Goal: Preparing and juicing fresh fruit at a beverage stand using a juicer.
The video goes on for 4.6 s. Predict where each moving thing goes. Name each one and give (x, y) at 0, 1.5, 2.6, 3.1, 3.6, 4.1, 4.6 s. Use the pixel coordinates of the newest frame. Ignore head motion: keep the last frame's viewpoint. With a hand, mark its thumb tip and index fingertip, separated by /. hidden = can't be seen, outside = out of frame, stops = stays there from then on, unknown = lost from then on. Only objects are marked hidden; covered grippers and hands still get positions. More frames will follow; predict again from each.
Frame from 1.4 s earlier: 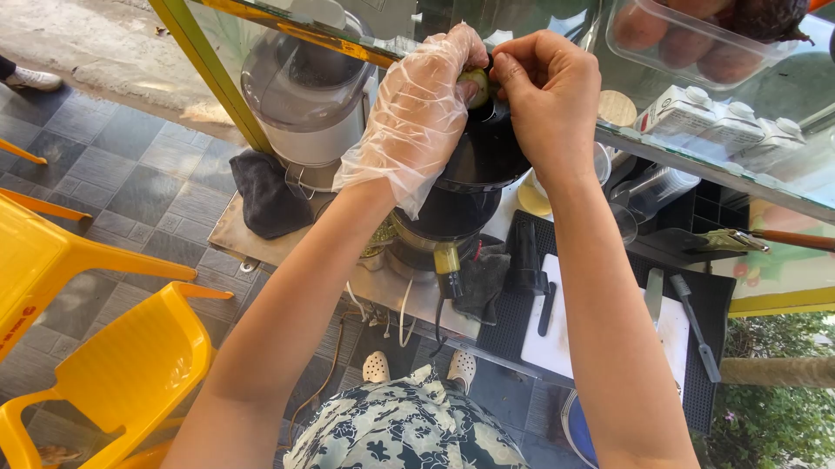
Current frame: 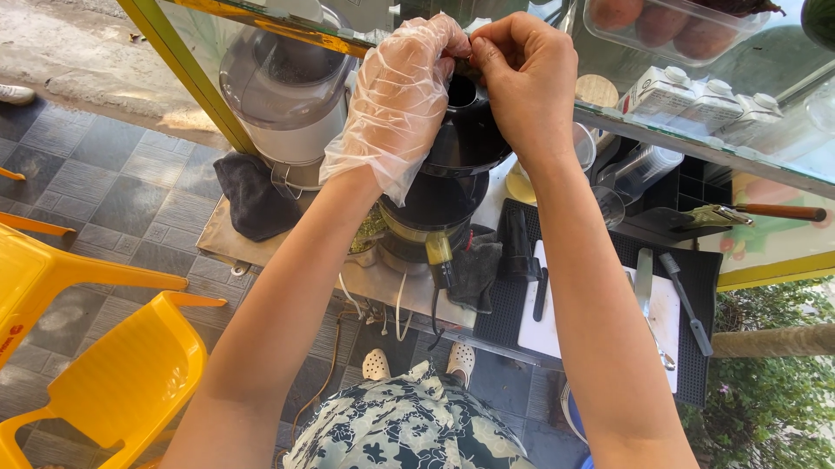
left hand: (442, 64)/(460, 48) (444, 63)/(460, 50) (444, 66)/(461, 52) (444, 66)/(461, 52) (445, 67)/(461, 52) (451, 64)/(466, 48) (580, 165)/(617, 146)
right hand: (477, 39)/(475, 42) (478, 37)/(474, 41) (479, 39)/(474, 41) (479, 38)/(474, 40) (479, 36)/(474, 41) (484, 36)/(480, 37) (569, 131)/(568, 120)

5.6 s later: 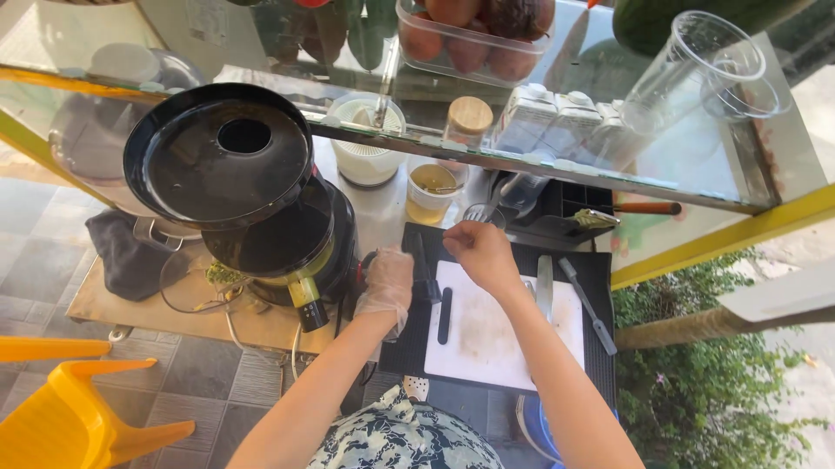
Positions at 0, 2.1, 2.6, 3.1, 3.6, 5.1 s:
small green fruit: hidden hidden (546, 305) outside outside outside
small green fruit: hidden hidden (514, 323) outside outside hidden
left hand: (402, 260)/(401, 262) (507, 26)/outside (531, 267)/(559, 274) outside unknown
right hand: (450, 243)/(448, 236) outside (550, 343)/(560, 311) outside outside outside

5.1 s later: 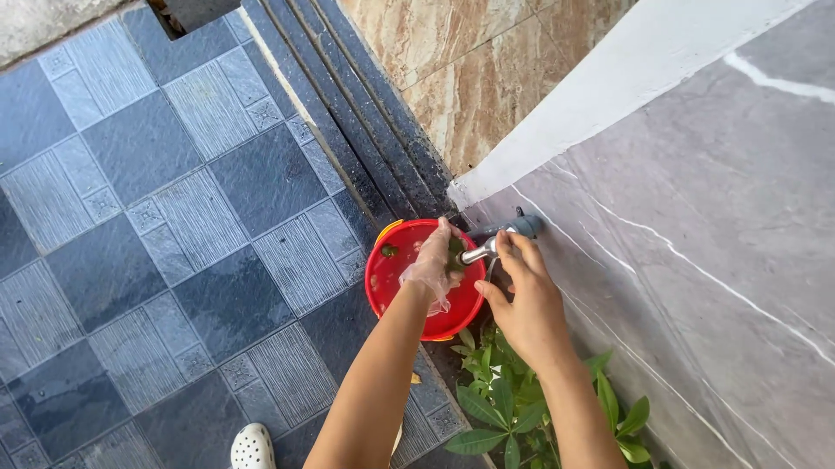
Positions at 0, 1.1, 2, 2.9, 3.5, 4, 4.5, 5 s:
small green fruit: (455, 250) hidden hidden hidden outside outside outside outside
left hand: (448, 222)/(458, 233) (421, 253)/(428, 254) outside unknown
right hand: (479, 285)/(499, 232) (480, 262)/(511, 239) outside unknown

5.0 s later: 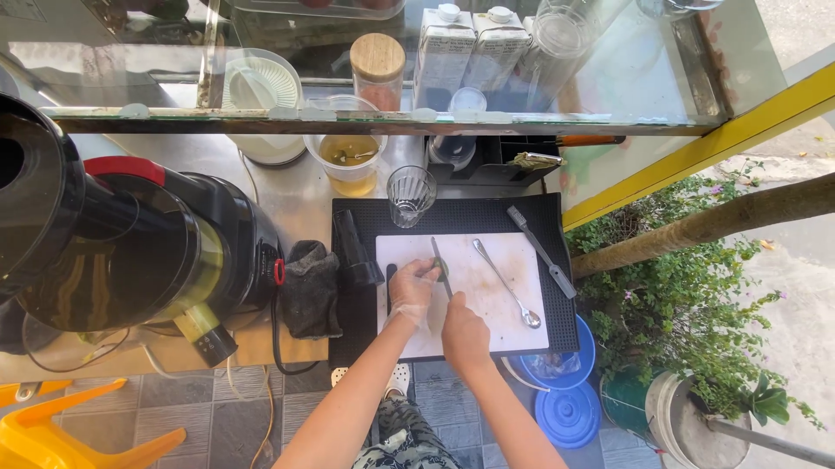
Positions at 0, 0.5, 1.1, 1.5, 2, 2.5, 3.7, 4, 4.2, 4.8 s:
kitchen knife with wooden handle: (442, 271) (449, 268) (486, 248) (472, 343) (472, 343) (472, 343) (472, 343) (472, 343) (472, 343) (486, 261)
small green fruit: (440, 270) (445, 268) (456, 271) (371, 229) outside outside hidden hidden hidden hidden
small green fruit: hidden hidden hidden hidden hidden hidden hidden outside (188, 209) (436, 274)
left hand: (438, 271)/(436, 264) (432, 273)/(430, 255) (448, 266)/(446, 260) (380, 243)/(363, 220) outside outside outside outside (232, 192)/(241, 183) (444, 285)/(434, 262)
right hand: (454, 318)/(459, 307) (455, 299)/(463, 302) (474, 280)/(473, 262) (385, 227)/(381, 212) outside outside outside outside/(25, 111) (297, 182)/(302, 181) (488, 299)/(504, 288)

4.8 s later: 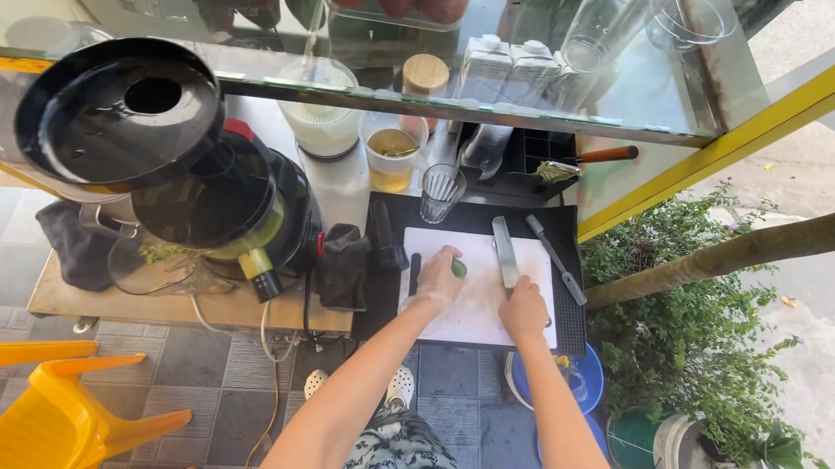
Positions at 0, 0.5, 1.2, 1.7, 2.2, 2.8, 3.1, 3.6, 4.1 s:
kitchen knife with wooden handle: (506, 258) (464, 260) (457, 276) (450, 272) (455, 266) (490, 261) stops
small green fruit: (458, 267) (447, 272) (447, 272) (449, 273) (458, 266) (452, 270) (417, 246) (165, 61) hidden
left hand: (464, 277)/(457, 256) (453, 276)/(445, 253) (450, 276)/(442, 263) (449, 278)/(441, 265) (456, 277)/(449, 260) (449, 280)/(443, 267) (407, 250)/(408, 235) (110, 63)/(111, 45) (94, 65)/(97, 16)
right hand: (504, 296)/(520, 287) (480, 293)/(485, 290) (470, 313)/(477, 314) (466, 318)/(471, 310) (466, 302)/(473, 300) (461, 270)/(464, 252) (423, 256)/(432, 239) (167, 53)/(212, 27) (110, 44)/(143, 47)

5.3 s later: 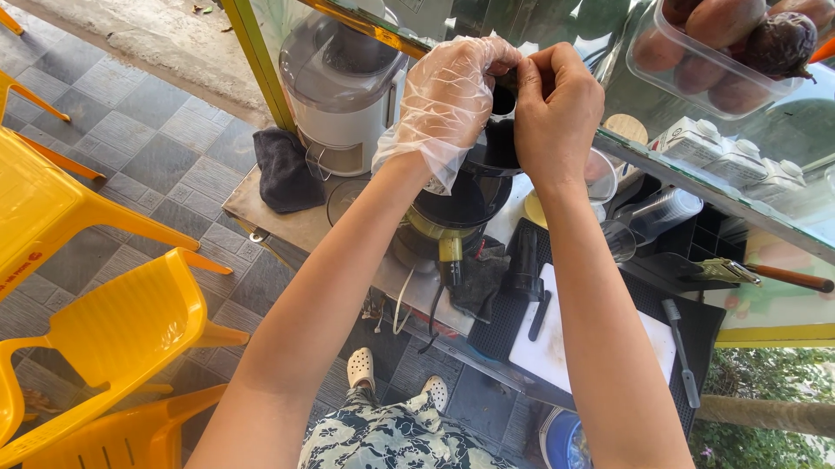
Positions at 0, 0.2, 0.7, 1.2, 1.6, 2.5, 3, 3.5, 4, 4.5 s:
clear ribbed drinking glass: (618, 242) (618, 242) (618, 242) (618, 242) (618, 242) (618, 242) (618, 242) (618, 242) (571, 275) (489, 306)
left hand: (492, 77)/(518, 64) (494, 76)/(518, 62) (498, 58)/(530, 41) (548, 275)/(563, 254) (483, 288)/(499, 255) (550, 267)/(547, 256) (538, 265)/(535, 252) (537, 283)/(529, 264) (556, 313)/(536, 265) (510, 348)/(485, 302)
right hand: (527, 56)/(527, 72) (526, 55)/(529, 71) (578, 77)/(581, 74) (568, 275)/(566, 265) (562, 286)/(557, 280) (584, 279)/(580, 271) (634, 260)/(634, 253) (623, 250)/(620, 247) (604, 271)/(599, 269) (509, 305)/(515, 305)

